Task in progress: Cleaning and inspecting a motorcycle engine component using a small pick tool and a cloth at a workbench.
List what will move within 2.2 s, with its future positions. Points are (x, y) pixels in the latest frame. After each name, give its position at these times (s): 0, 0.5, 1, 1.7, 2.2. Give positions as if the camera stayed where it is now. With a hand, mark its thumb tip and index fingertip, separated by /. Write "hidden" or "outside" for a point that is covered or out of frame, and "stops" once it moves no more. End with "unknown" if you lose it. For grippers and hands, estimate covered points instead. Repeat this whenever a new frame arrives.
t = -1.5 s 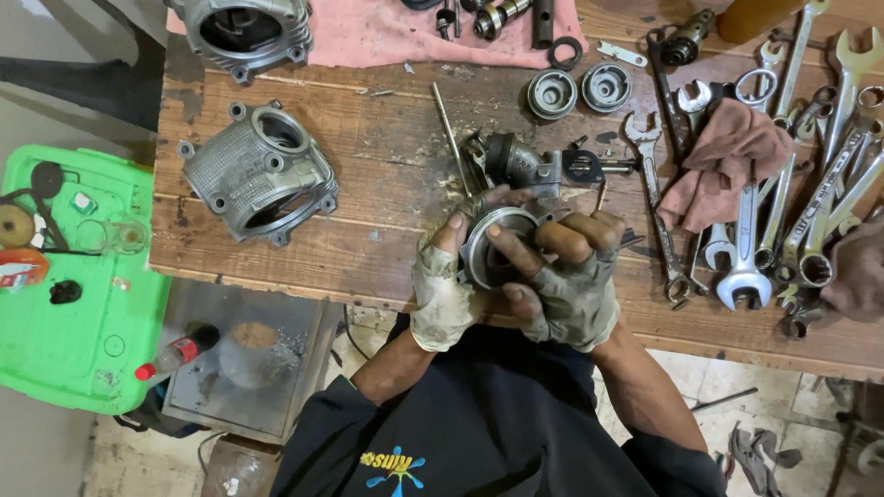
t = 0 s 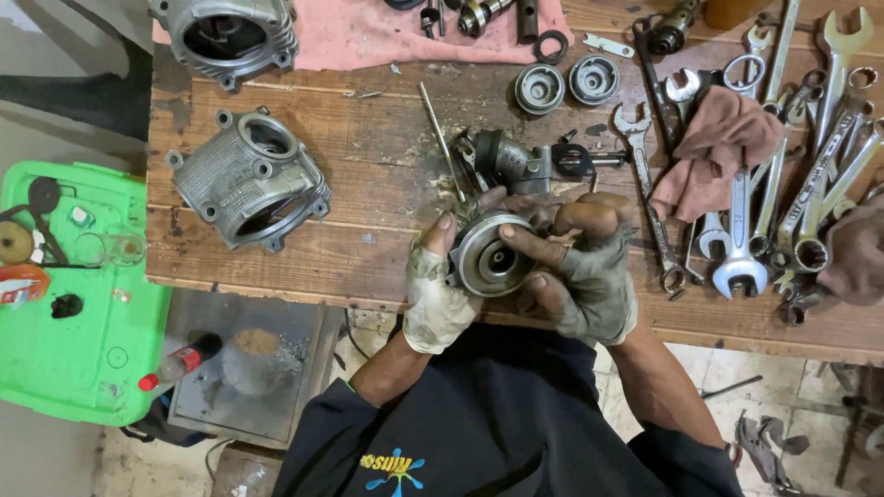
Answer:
round silver metal engine cover: (496, 255) (481, 235) (486, 239) (499, 250) (494, 251)
left hand: (437, 222)/(497, 189) (417, 211)/(466, 174) (426, 210)/(475, 178) (445, 212)/(494, 188) (442, 214)/(497, 188)
right hand: (535, 283)/(508, 231) (501, 306)/(499, 258) (517, 304)/(504, 264) (489, 294)/(483, 239) (536, 288)/(522, 234)

